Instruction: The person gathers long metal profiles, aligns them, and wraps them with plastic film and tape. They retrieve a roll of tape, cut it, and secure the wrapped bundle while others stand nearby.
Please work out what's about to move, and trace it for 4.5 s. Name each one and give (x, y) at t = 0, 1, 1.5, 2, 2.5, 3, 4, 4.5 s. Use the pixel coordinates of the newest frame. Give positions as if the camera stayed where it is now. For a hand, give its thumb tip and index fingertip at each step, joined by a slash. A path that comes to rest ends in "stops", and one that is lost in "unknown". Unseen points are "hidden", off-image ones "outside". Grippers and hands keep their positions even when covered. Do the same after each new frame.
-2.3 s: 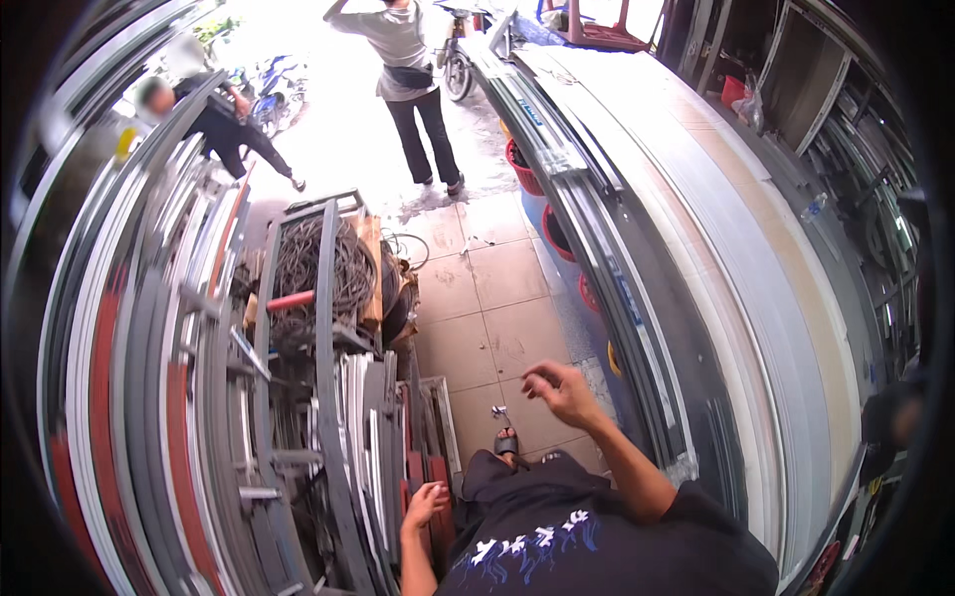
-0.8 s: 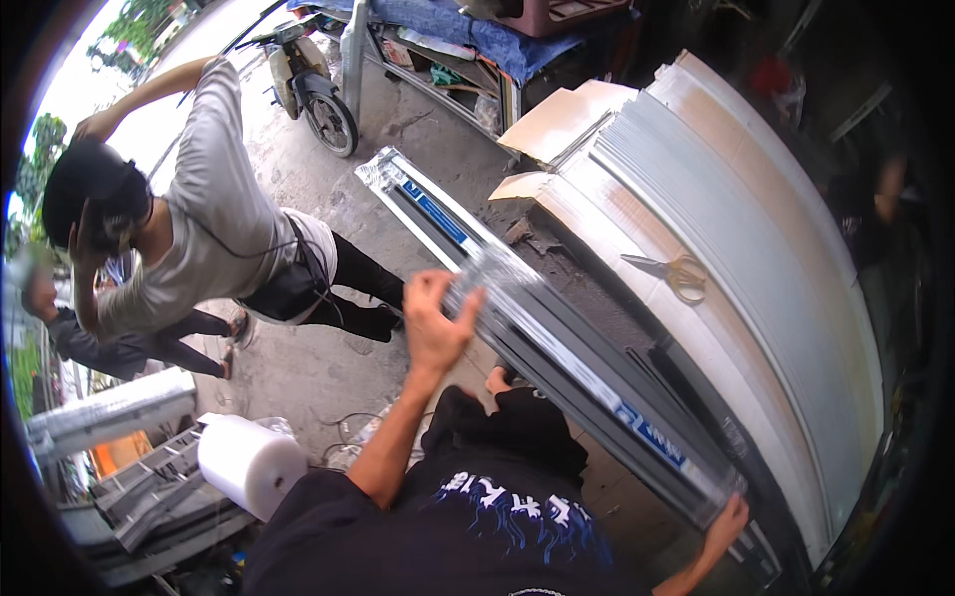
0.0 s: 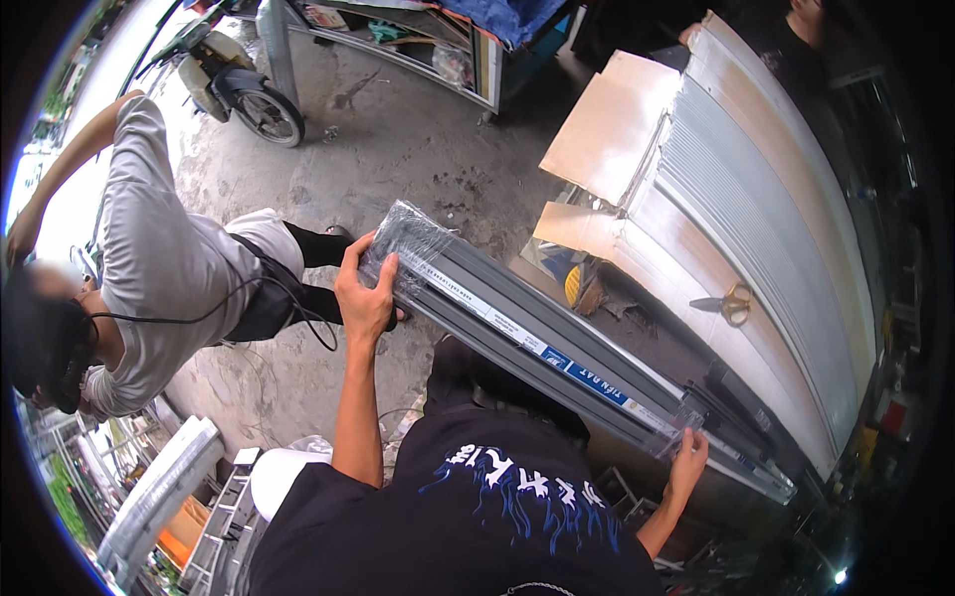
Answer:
short grey profile bundle with blue label and film-wrapped ends: (545, 346) (580, 356) (580, 364) (571, 357) (552, 349) (549, 346) (555, 348) (605, 377)
left hand: (392, 256)/(376, 237) (352, 242)/(349, 235) (343, 237)/(326, 222) (334, 239)/(326, 228) (316, 254)/(351, 231) (363, 271)/(410, 207) (299, 233)/(355, 175) (256, 236)/(270, 194)
right hand: (689, 429)/(692, 433) (607, 433)/(647, 366) (594, 436)/(634, 369) (602, 426)/(640, 361) (616, 432)/(650, 365) (621, 424)/(654, 359) (599, 427)/(644, 360) (722, 438)/(733, 426)

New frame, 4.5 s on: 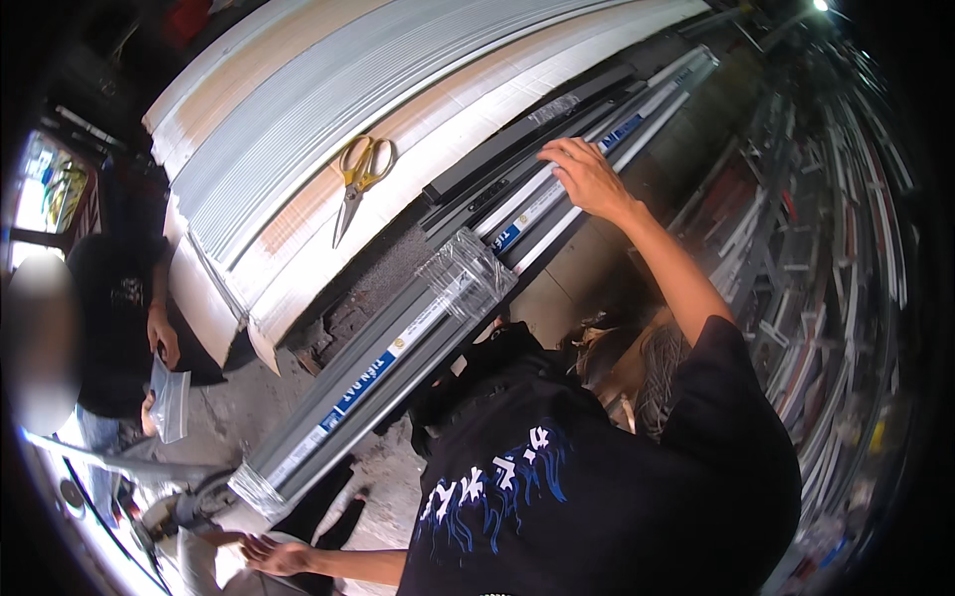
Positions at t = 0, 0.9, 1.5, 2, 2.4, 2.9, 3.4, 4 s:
dark grey profile with black rollers: (522, 174) (568, 154) (578, 149) (606, 157) (612, 116) (627, 150) (628, 160) (622, 169)
dark grey profile with black rollers: (516, 165) (516, 165) (526, 144) (540, 163) (573, 162) (538, 245) (535, 258) (541, 258)
left hand: (246, 563)/(232, 541) (406, 245)/(390, 238) (428, 211)/(413, 207) (479, 234)/(460, 209) (513, 237)/(498, 204) (534, 279)/(519, 247) (523, 296)/(510, 267) (526, 293)/(517, 265)
right hand: (554, 174)/(540, 157) (508, 184)/(505, 177) (589, 157)/(577, 151) (618, 160)/(586, 146) (618, 140)/(597, 106) (633, 166)/(616, 146) (631, 178)/(613, 161) (633, 182)/(610, 163)

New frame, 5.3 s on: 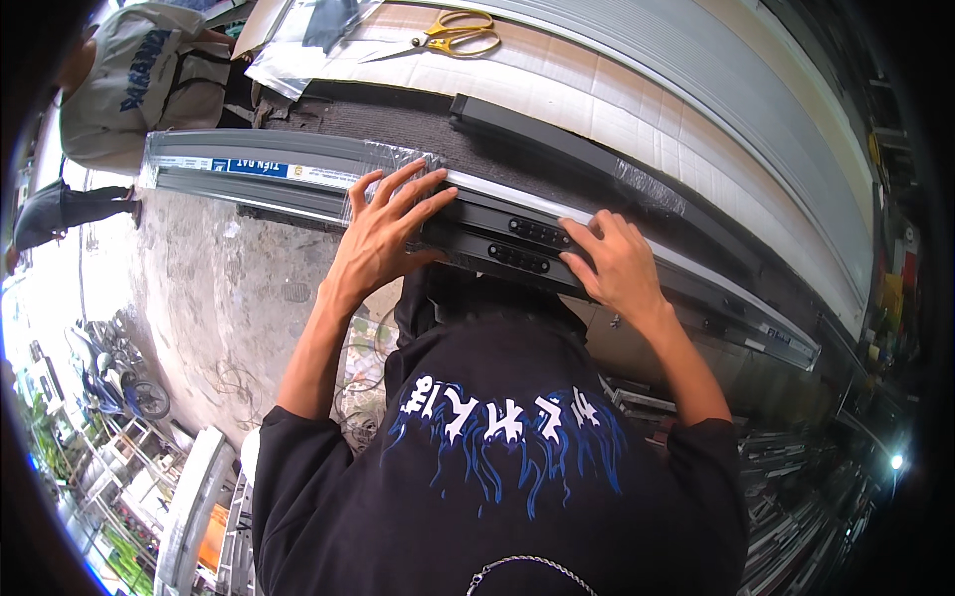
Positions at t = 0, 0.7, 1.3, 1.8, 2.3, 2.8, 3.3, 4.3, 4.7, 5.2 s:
slim dark profile bundle with film band in the middle: (630, 176) (630, 176) (621, 178) (629, 205) (618, 238) (615, 244) (609, 248) (614, 229) stops
left hand: (432, 262)/(452, 194) (413, 251)/(442, 198) (417, 260)/(440, 192) (490, 170)/(499, 125) (473, 209)/(486, 166) (439, 261)/(495, 168) (429, 245)/(488, 166) (464, 260)/(459, 149) (275, 149)/(259, 103) (380, 231)/(404, 213)
right hand: (567, 258)/(567, 222) (591, 303)/(604, 255) (643, 213)/(666, 182) (663, 246)/(673, 218) (640, 268)/(657, 232) (626, 281)/(642, 230) (598, 296)/(616, 222) (585, 276)/(612, 198) (416, 219)/(434, 178) (431, 303)/(434, 314)

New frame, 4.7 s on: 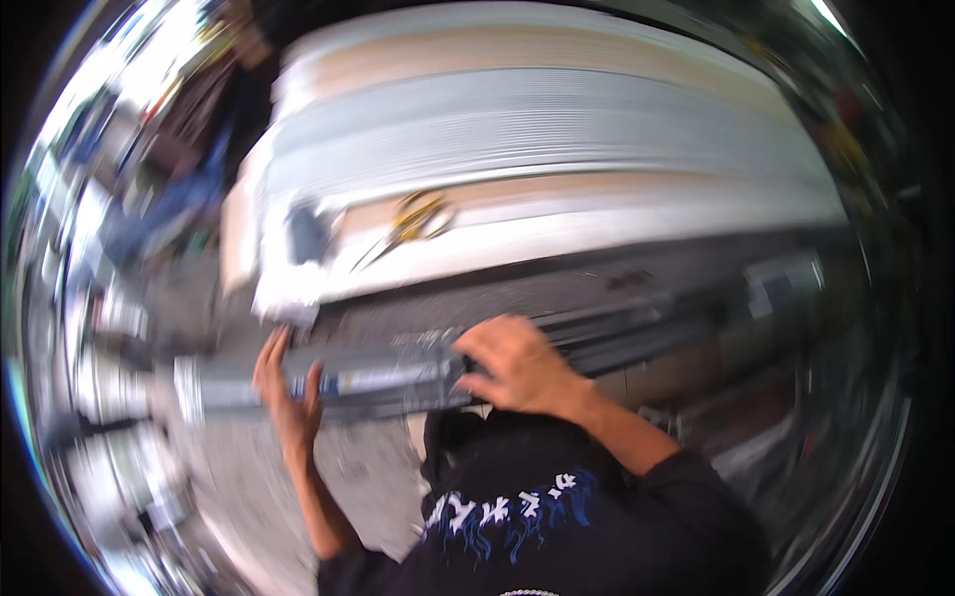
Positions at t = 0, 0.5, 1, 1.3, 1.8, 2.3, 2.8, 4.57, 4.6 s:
small roll of clear plastic film: hidden (849, 197) (849, 197) (849, 197) (849, 197) (849, 197) (842, 194) (772, 427) (769, 432)
left hand: (314, 368)/(285, 334) (440, 404)/(450, 383) (495, 385)/(495, 381) (553, 354)/(546, 360) (795, 356)/(788, 356) (848, 255)/(848, 257) (843, 204)/(841, 182) (765, 460)/(762, 456) (762, 469)/(758, 465)
right hand: (464, 386)/(464, 350) (495, 436)/(500, 443) (587, 439)/(578, 446) (601, 437)/(589, 441) (695, 411)/(693, 403) (758, 373)/(753, 374) (784, 360)/(780, 365) (770, 413)/(761, 413) (765, 420)/(753, 423)

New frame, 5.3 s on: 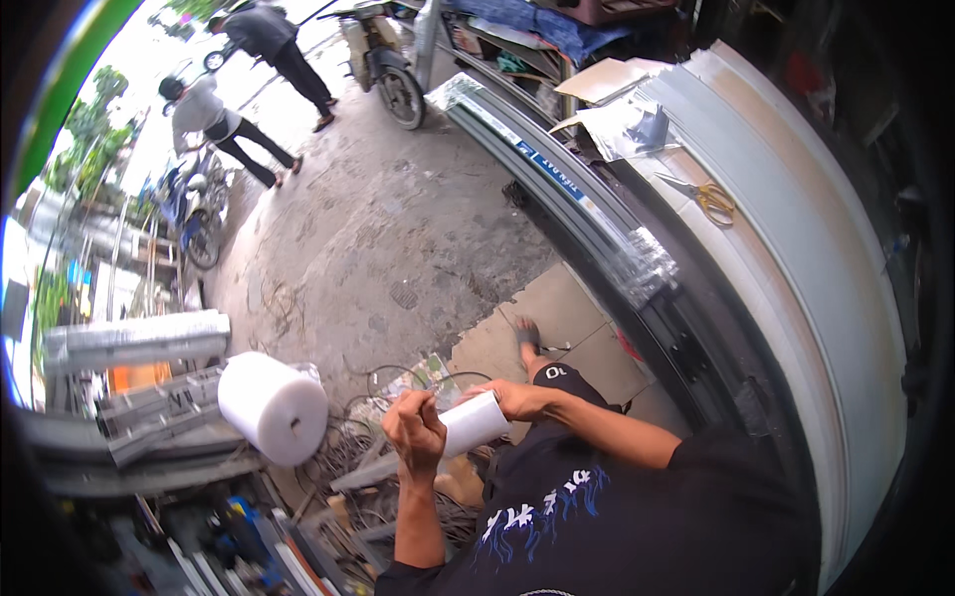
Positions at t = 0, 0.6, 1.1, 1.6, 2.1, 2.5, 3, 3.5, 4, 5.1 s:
small roll of clear plastic film: (472, 423) (415, 126) (479, 36) (504, 54) (500, 53) (513, 90) (504, 109) (504, 123) (426, 163) (504, 111)
left hand: (433, 391)/(423, 392) (409, 54)/(410, 50) (414, 61)/(422, 51) (441, 94)/(452, 82) (489, 34)/(515, 41) (511, 79)/(524, 87) (511, 97)/(522, 102) (454, 116)/(487, 98) (466, 110)/(493, 94) (515, 97)/(507, 128)
right hand: (478, 424)/(452, 410) (411, 167)/(412, 157) (522, 56)/(513, 56) (527, 52)/(519, 51) (518, 58)/(525, 58) (442, 174)/(435, 177) (504, 124)/(524, 120) (504, 130)/(510, 128) (445, 162)/(448, 161) (528, 103)/(538, 102)

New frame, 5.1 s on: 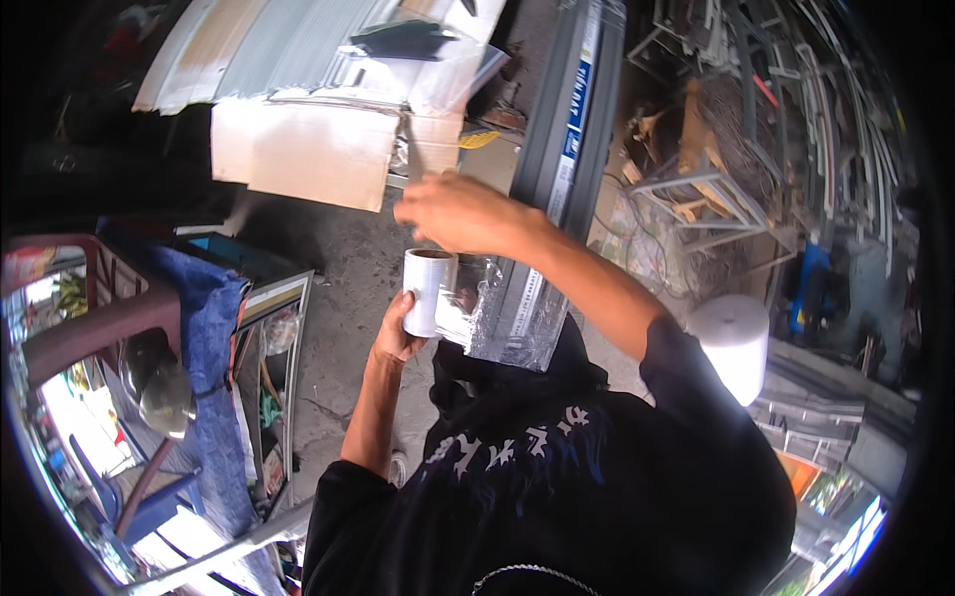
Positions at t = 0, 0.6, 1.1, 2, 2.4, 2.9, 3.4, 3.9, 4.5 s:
small roll of clear plastic film: (430, 292) (478, 300) (545, 311) (562, 303) (502, 304) (554, 308) (598, 312) (550, 312) (548, 324)
left hand: (401, 288)/(441, 279) (480, 308)/(496, 297) (522, 366)/(532, 231) (473, 286)/(499, 269) (462, 361)/(494, 209) (480, 307)/(498, 268) (494, 325)/(519, 221) (464, 309)/(483, 259) (487, 359)/(515, 236)
right hand: (429, 238)/(414, 229) (496, 336)/(501, 279) (526, 340)/(616, 281) (531, 329)/(581, 278) (480, 348)/(569, 266) (498, 326)/(527, 280) (576, 336)/(646, 286) (518, 317)/(557, 269) (528, 365)/(609, 281)

